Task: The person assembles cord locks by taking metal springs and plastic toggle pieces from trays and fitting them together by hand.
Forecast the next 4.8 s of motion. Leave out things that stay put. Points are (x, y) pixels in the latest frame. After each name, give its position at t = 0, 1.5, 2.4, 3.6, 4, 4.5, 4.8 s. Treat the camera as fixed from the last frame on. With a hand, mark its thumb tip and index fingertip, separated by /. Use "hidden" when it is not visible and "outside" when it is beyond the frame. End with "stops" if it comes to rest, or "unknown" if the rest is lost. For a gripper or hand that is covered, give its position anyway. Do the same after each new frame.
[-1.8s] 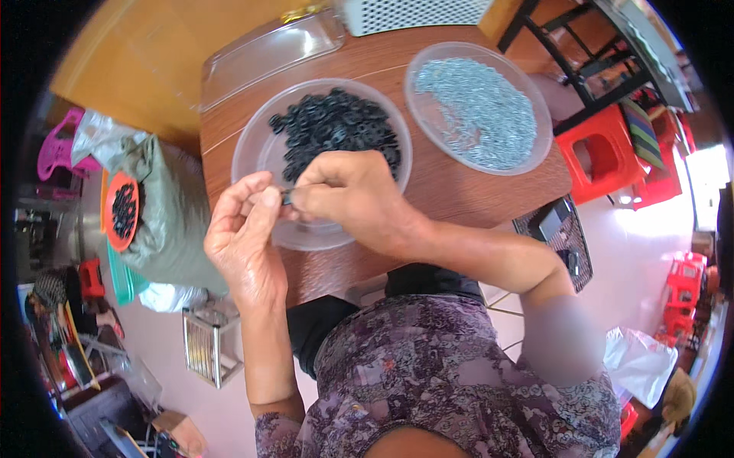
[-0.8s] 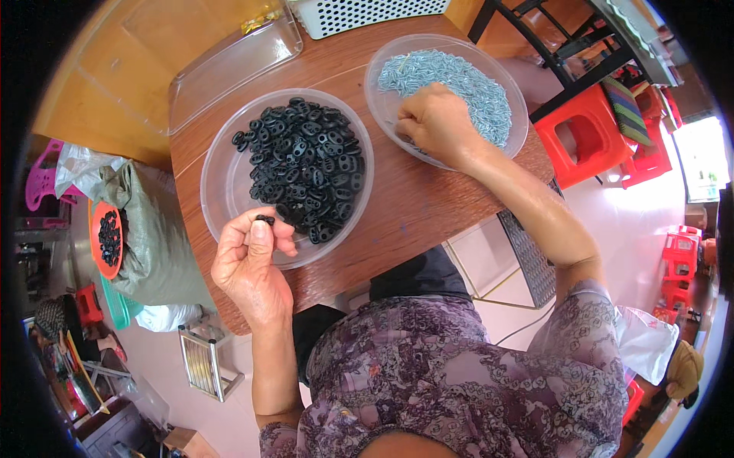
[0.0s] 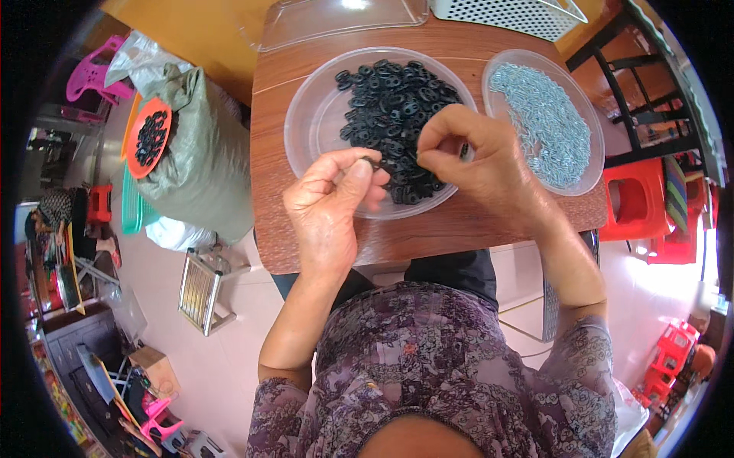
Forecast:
small black plastic plunger: (372, 164) (351, 169) (319, 152) (330, 162) (338, 172) (341, 178) (342, 178)
small metal spring: (417, 158) (351, 167) (325, 145) (334, 155) (340, 164) (341, 170) (341, 170)
black oval cord lock housing: hidden hidden hidden (353, 146) (348, 147) (345, 156) (343, 158)
left hand: (366, 161)/(373, 153) (347, 171)/(353, 167) (315, 150)/(321, 142) (320, 160)/(322, 146) (329, 167)/(324, 153) (329, 170)/(321, 151) (332, 174)/(323, 152)
right hand: (432, 155)/(436, 146) (365, 164)/(361, 157) (381, 154)/(372, 154) (361, 144)/(348, 135) (355, 141)/(341, 136) (349, 149)/(336, 145) (350, 152)/(342, 146)

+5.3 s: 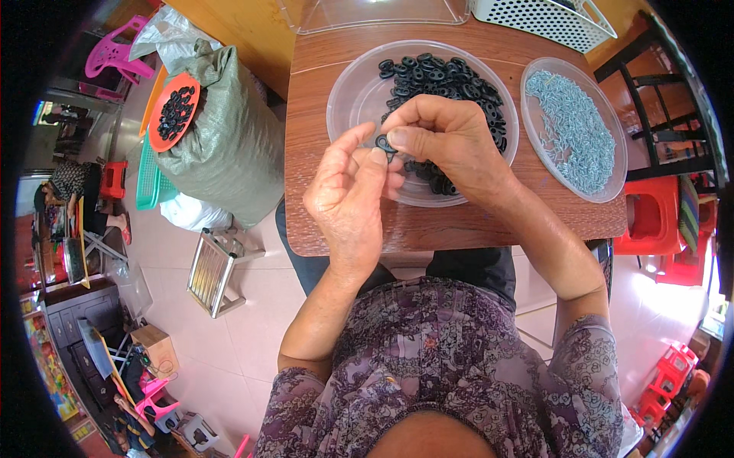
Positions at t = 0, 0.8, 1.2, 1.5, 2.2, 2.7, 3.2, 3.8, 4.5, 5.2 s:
small black plastic plunger: (389, 157) (385, 158) (384, 159) (388, 163) (392, 170) (392, 173) (395, 163) (399, 167) (395, 161) hidden
black oval cord lock housing: (387, 143) (385, 145) (385, 147) (389, 150) (393, 157) (393, 163) (396, 154) (398, 156) (395, 154) hidden
left hand: (377, 152)/(370, 127) (375, 157)/(371, 127) (373, 158)/(370, 130) (381, 163)/(374, 132) (388, 175)/(376, 140) (393, 178)/(375, 146) (386, 164)/(371, 141) (387, 173)/(376, 144) (382, 166)/(382, 150) (333, 9)/(455, 23)
right hand: (394, 136)/(386, 132) (406, 153)/(400, 137) (402, 167)/(401, 144) (405, 169)/(405, 141) (406, 177)/(408, 147) (406, 179)/(408, 151) (408, 171)/(410, 147) (404, 179)/(410, 147) (404, 159)/(405, 142) (526, 73)/(521, 60)

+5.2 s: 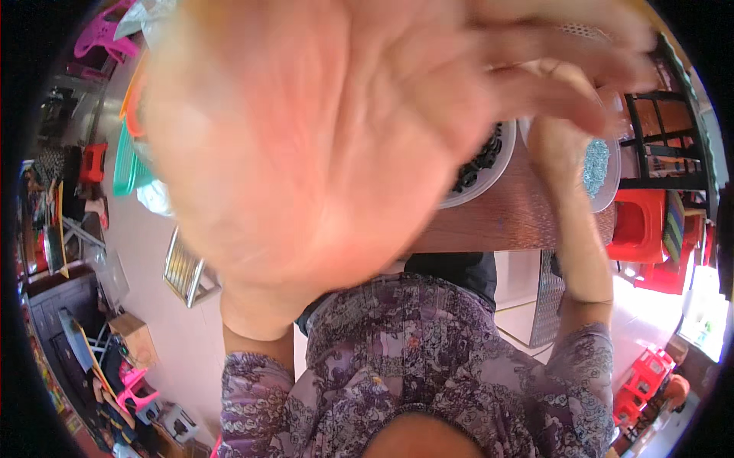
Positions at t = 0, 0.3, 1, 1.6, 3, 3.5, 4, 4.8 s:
small metal spring: hidden hidden hidden hidden (516, 109) (380, 146) (358, 150) (338, 162)
left hand: outside/(451, 7) (247, 3)/outside (320, 17)/(352, 32) (366, 127)/(375, 109) (370, 148)/(369, 145) (373, 155)/(372, 141) (348, 159)/(345, 154) (327, 165)/(325, 173)
right hand: (523, 70)/(519, 55) (580, 53)/(579, 36) outside (557, 39)/(554, 36) (519, 115)/(521, 119) (391, 137)/(394, 150) (370, 157)/(375, 157) (363, 142)/(374, 143)

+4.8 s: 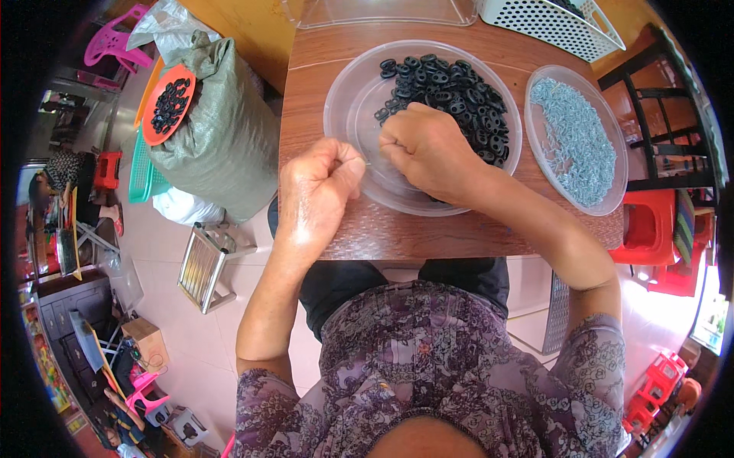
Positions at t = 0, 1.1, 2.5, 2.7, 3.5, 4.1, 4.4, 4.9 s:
small metal spring: (367, 164) hidden (392, 149) (390, 149) (395, 154) (394, 154) (389, 149) (389, 146)
left hand: (357, 166)/(355, 174) (382, 148)/(390, 144) (387, 159)/(379, 140) (385, 158)/(374, 135) (384, 162)/(383, 142) (383, 163)/(381, 145) (387, 159)/(383, 143) (383, 149)/(374, 130)
right hand: (390, 147)/(400, 147) (418, 139)/(417, 140) (406, 154)/(404, 164) (405, 160)/(401, 165) (408, 155)/(403, 161) (408, 157)/(406, 167) (403, 152)/(408, 152) (403, 149)/(403, 152)

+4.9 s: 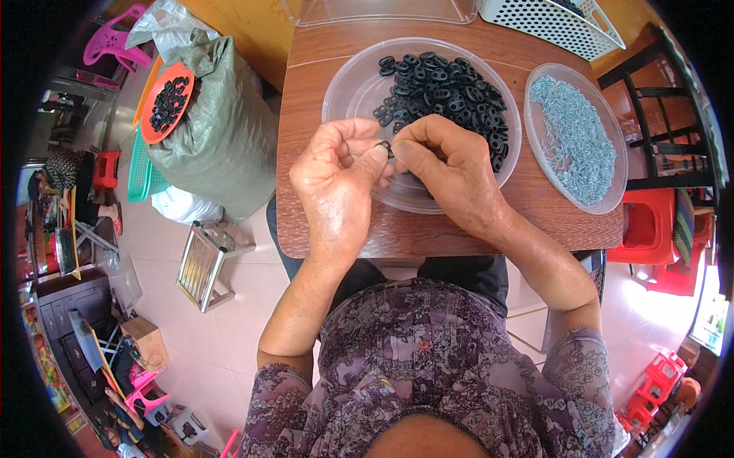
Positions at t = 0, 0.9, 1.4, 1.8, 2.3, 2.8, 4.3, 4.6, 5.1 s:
small metal spring: (389, 143) (366, 142) (368, 147) (371, 143) (375, 138) (378, 147) (381, 160) stops
small black plastic plunger: (387, 149) (360, 148) (363, 153) (368, 151) (374, 148) (376, 155) (381, 168) stops
black oval cord lock housing: hidden hidden hidden hidden (394, 133) (386, 137) (383, 145) stops
left hand: (383, 147)/(373, 127) (354, 145)/(353, 135) (358, 151)/(357, 137) unknown
right hand: (403, 146)/(402, 150) (434, 135)/(436, 128) (425, 135)/(417, 133) (424, 127)/(419, 125) (402, 127)/(389, 121) (401, 135)/(385, 122) (396, 143)/(382, 133) stops

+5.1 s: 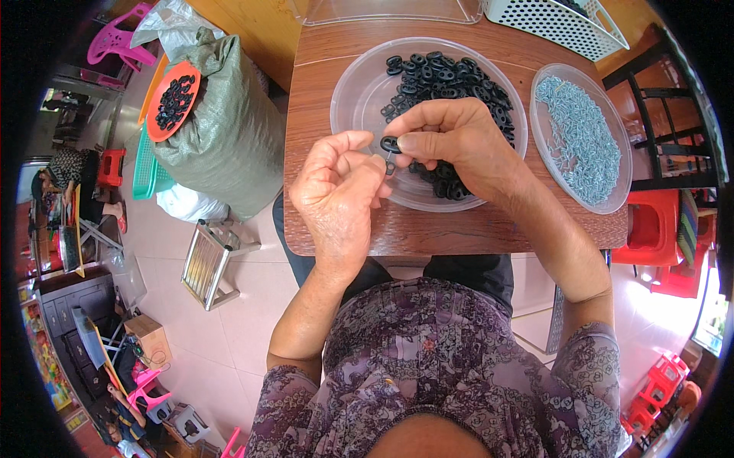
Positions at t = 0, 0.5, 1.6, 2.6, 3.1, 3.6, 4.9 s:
small black plastic plunger: (389, 168) (390, 165) (395, 154) (398, 158) (398, 162) stops
black oval cord lock housing: (391, 144) (390, 144) (395, 140) (401, 146) (401, 150) (400, 154) (398, 159)
left hand: (375, 157)/(366, 135) (378, 156)/(367, 136) (383, 146)/(371, 129) (391, 156)/(390, 130) (392, 157)/(387, 134) (388, 164)/(390, 140) (387, 169)/(380, 146)
right hand: (402, 142)/(392, 134) (403, 144)/(391, 134) (405, 163)/(405, 135) (417, 167)/(414, 141) (415, 169)/(414, 144) (415, 172)/(414, 144) (408, 183)/(407, 147)

